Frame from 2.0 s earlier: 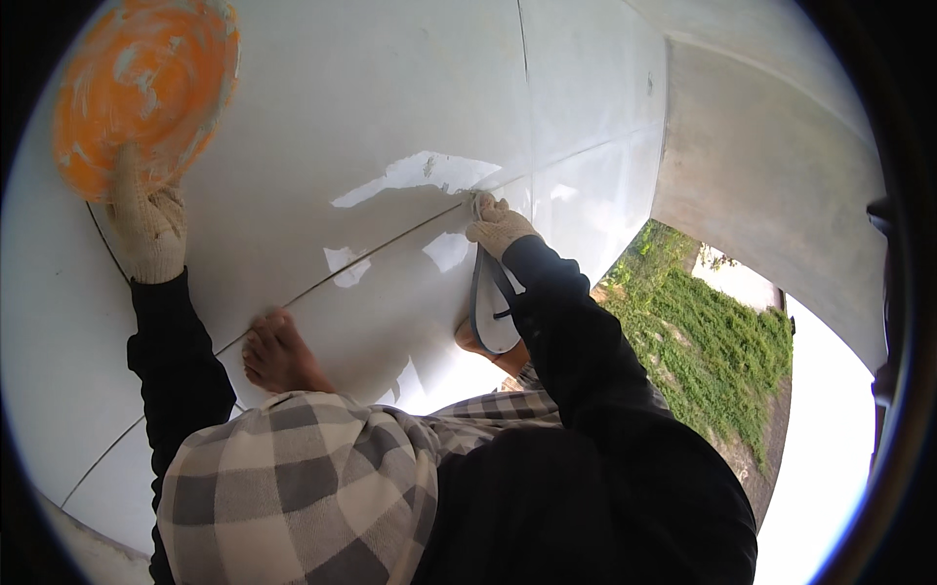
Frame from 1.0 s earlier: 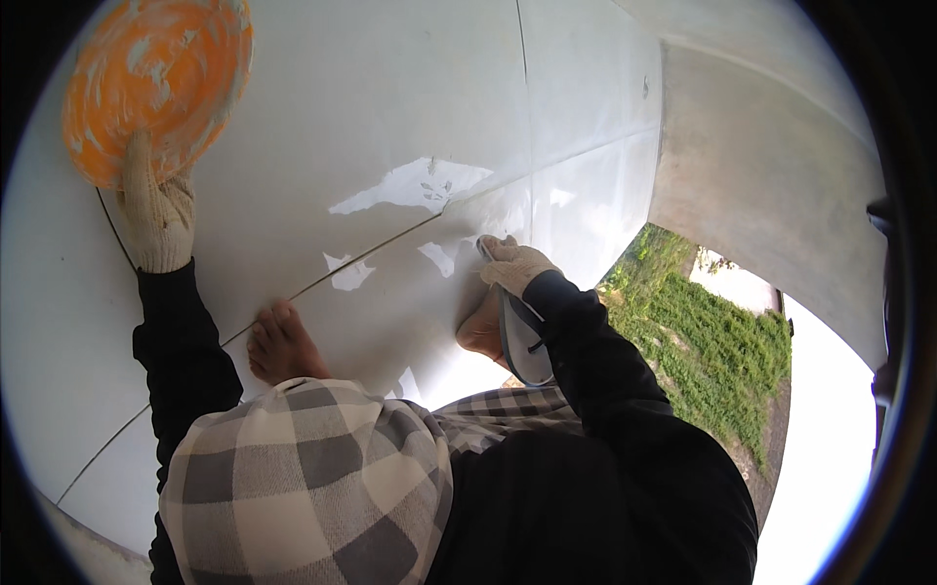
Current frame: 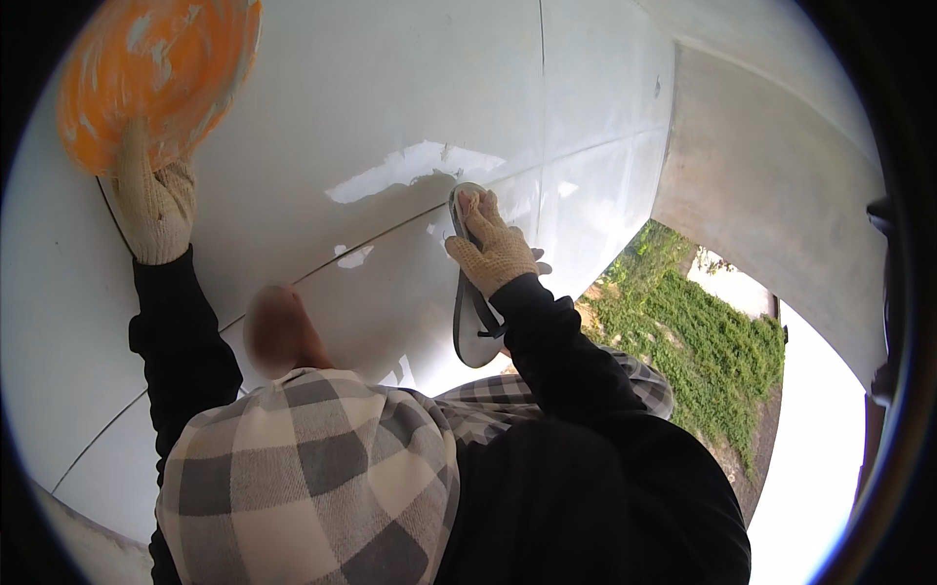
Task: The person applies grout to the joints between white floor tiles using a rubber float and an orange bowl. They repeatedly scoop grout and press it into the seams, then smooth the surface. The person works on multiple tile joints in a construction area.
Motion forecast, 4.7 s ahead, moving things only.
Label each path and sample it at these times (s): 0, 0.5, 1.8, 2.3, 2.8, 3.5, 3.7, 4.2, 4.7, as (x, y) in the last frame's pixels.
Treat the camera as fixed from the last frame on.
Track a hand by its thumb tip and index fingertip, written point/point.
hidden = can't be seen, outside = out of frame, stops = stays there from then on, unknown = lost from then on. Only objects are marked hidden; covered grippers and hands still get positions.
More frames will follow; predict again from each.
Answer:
orange plastic grout bowl: (158, 73) (158, 69) (222, 59) (260, 69) (280, 74) (355, 64) stops
flip-flop with blue strap: (474, 278) (475, 278) (450, 180) (416, 186) (445, 228) (536, 307) (576, 308) (719, 199) (532, 248)
left hand: (136, 127)/(123, 107) (139, 131)/(131, 108) (209, 150)/(145, 102) (213, 173)/(156, 115) (247, 195)/(161, 110) (192, 150)/(173, 124) (183, 153)/(173, 128) (232, 122)/(235, 100) (338, 272)/(333, 243)
right hand: (445, 246)/(464, 197) (442, 257)/(441, 211) (399, 146)/(386, 78) (347, 130)/(337, 57) (393, 192)/(382, 123) (510, 241)/(463, 238) (554, 251)/(509, 225) (695, 200)/(710, 131) (505, 259)/(485, 224)

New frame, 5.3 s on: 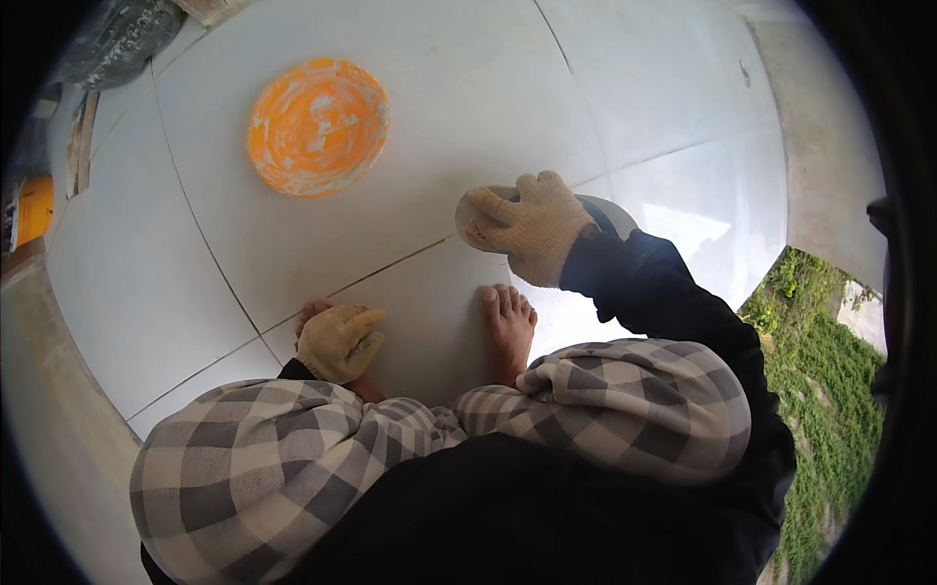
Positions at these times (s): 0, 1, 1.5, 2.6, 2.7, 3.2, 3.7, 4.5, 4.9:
flip-flop with blue strap: (545, 222) (662, 216) (612, 268) (635, 189) (592, 207) (491, 264) stops
left hand: (375, 335)/(377, 312) (364, 336)/(369, 315) (367, 332)/(371, 312) (160, 225)/(125, 222) (175, 217)/(138, 207) (402, 334)/(414, 302) (398, 387)/(452, 353) (345, 509)/(356, 495) (347, 498)/(354, 489)
right hand: (510, 250)/(473, 235) (637, 224)/(628, 191) (613, 226)/(613, 221) (625, 192)/(625, 172) (579, 212)/(581, 189) (549, 453)/(569, 428) (283, 496)/(279, 512) (287, 514)/(283, 511) (287, 521)/(284, 519)

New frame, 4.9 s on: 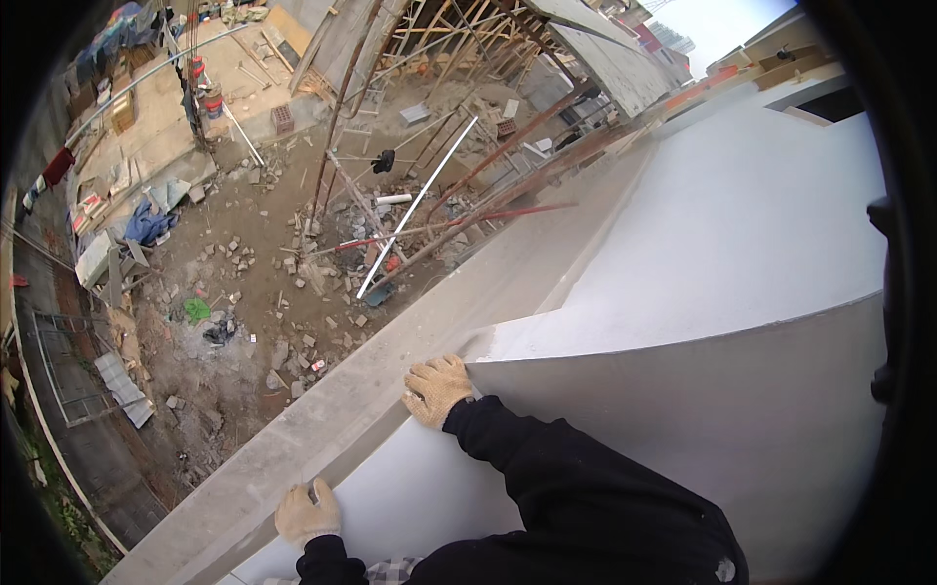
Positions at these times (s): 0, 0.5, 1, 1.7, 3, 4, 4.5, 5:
left hand: (316, 485)/(307, 492) (315, 487)/(306, 491) (325, 486)/(316, 496) (332, 499)/(321, 501) (298, 479)/(280, 480) (298, 449)/(282, 455) (305, 475)/(298, 486) (308, 473)/(306, 483)
right hand: (408, 395)/(411, 381) (409, 394)/(414, 388) (419, 393)/(420, 386) (421, 403)/(421, 391) (397, 393)/(402, 392) (399, 385)/(405, 376) (407, 388)/(405, 370) (416, 376)/(414, 365)

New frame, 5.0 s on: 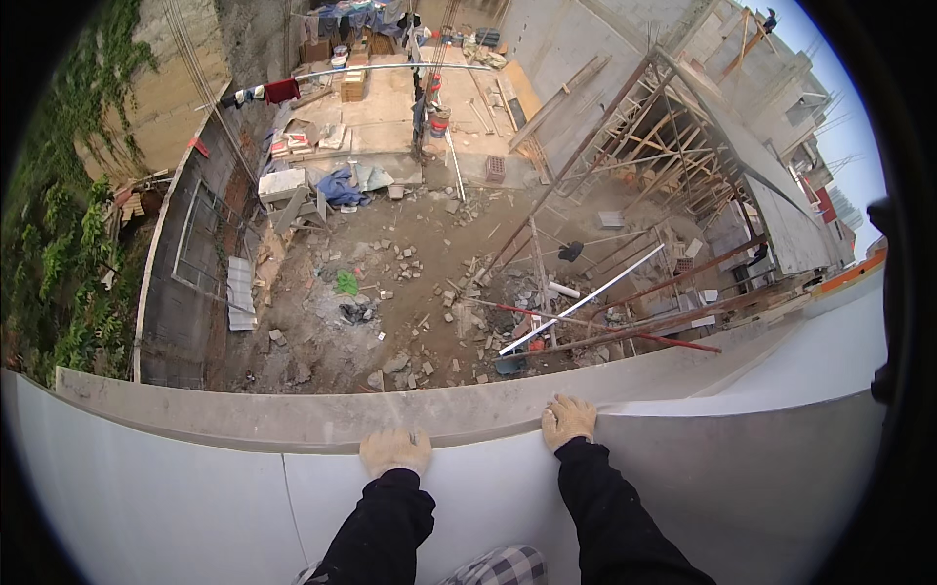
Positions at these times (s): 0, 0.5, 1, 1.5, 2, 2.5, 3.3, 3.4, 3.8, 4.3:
left hand: (414, 435)/(401, 444) (539, 514)/(548, 514) (501, 486)/(491, 442) (501, 489)/(493, 447) (495, 492)/(486, 448) (453, 438)/(443, 404) (318, 421)/(291, 439) (321, 421)/(299, 440) (322, 423)/(303, 444) (310, 427)/(292, 446)
right hand: (547, 415)/(549, 408) (562, 421)/(563, 419) (563, 424)/(565, 428) (560, 428)/(564, 428) (558, 433)/(558, 428) (545, 426)/(548, 423) (536, 425)/(542, 425) (537, 425)/(543, 422) (539, 417)/(544, 416) (538, 417)/(540, 412)

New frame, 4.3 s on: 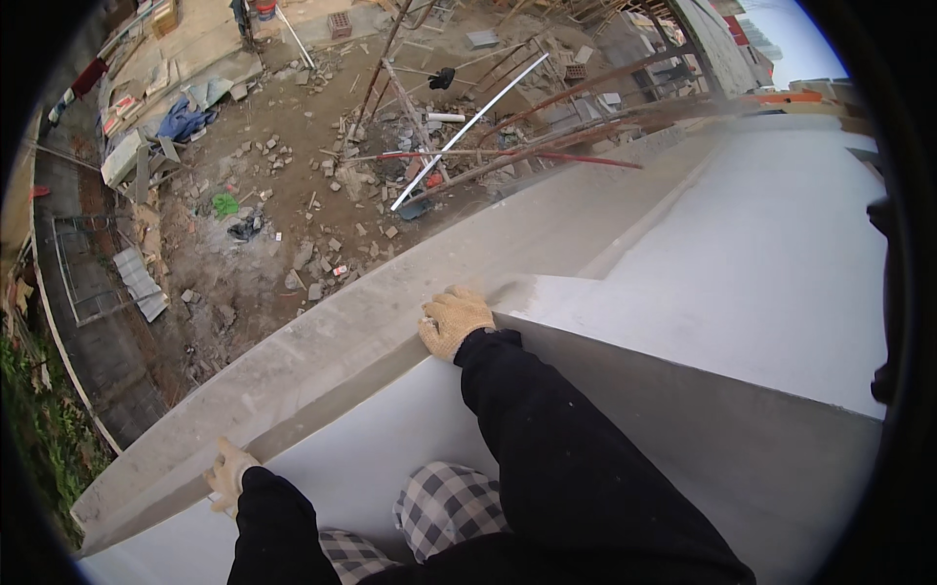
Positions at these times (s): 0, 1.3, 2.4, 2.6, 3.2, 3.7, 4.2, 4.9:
left hand: (218, 440)/(221, 460) (226, 441)/(228, 455) (214, 443)/(200, 466) (223, 435)/(220, 452) (220, 436)/(219, 455) (217, 430)/(210, 445) (223, 429)/(228, 445) (227, 429)/(225, 447)

